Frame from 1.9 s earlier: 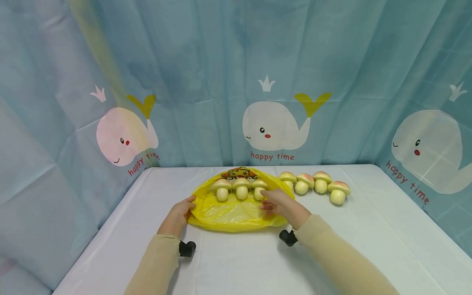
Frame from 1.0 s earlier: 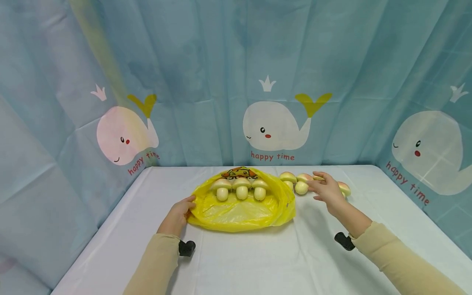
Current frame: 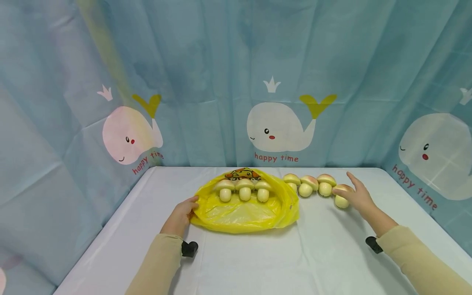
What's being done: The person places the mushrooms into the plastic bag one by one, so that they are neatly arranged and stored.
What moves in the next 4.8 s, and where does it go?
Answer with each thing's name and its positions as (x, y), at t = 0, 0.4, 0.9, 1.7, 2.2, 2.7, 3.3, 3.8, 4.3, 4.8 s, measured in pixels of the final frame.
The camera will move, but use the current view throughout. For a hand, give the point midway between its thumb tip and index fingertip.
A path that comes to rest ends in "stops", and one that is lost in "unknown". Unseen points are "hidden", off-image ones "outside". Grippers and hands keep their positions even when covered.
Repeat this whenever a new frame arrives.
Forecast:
cream toy mushroom with pink cap: (343, 195) (343, 195) (342, 195) (345, 198) (342, 194) (331, 191) (315, 191) (300, 191) (285, 192) (273, 195)
right hand: (339, 181) (343, 186) (342, 188) (346, 193) (338, 193) (325, 190) (312, 189) (298, 189) (283, 192) (272, 194)

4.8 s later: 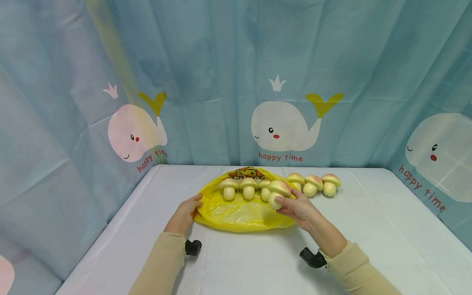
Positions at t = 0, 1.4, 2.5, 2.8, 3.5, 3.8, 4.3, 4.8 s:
cream toy mushroom with pink cap: (278, 194) (247, 204) (224, 208) stops
right hand: (276, 194) (244, 204) (221, 208) (217, 209) (216, 210) (220, 210) (218, 210) (227, 206)

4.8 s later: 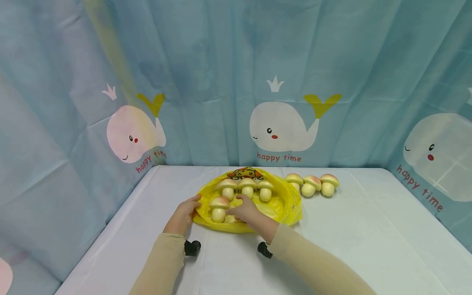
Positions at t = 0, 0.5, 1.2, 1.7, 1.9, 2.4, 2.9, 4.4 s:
right hand: (226, 206) (249, 197) (274, 188) (288, 183) (296, 181) (311, 180) (324, 180) (334, 182)

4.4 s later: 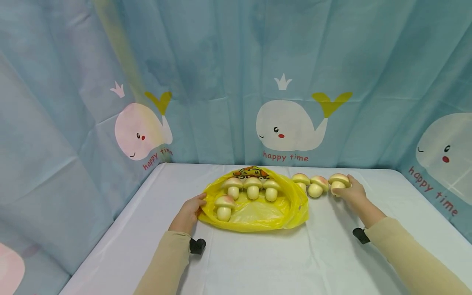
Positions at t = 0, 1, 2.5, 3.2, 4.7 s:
cream toy mushroom with pink cap: (339, 184) (328, 187) (305, 185) (285, 193) (249, 210)
right hand: (342, 183) (329, 188) (303, 184) (286, 193) (247, 210)

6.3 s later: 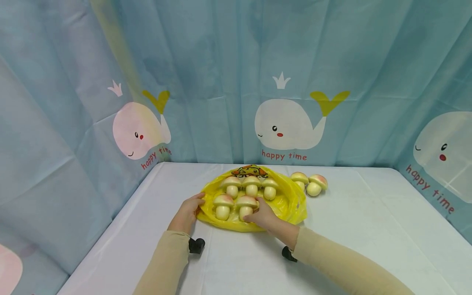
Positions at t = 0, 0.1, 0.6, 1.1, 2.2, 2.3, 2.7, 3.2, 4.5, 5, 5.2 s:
right hand: (244, 209) (244, 209) (242, 210) (243, 209) (243, 208) (243, 208) (241, 208) (242, 206) (277, 189) (300, 182) (305, 179)

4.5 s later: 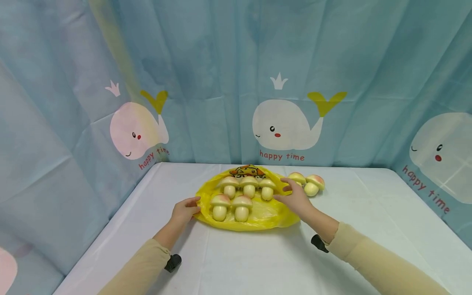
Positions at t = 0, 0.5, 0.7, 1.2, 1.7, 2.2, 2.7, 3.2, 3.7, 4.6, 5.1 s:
cream toy mushroom with pink cap: (314, 185) (314, 185) (314, 185) (314, 185) (312, 186) (313, 185) (314, 187) (315, 186) (312, 186) (291, 194) (277, 201)
right hand: (274, 189) (297, 182) (302, 179) (306, 180) (306, 181) (312, 179) (315, 181) (316, 179) (311, 179) (289, 188) (274, 195)

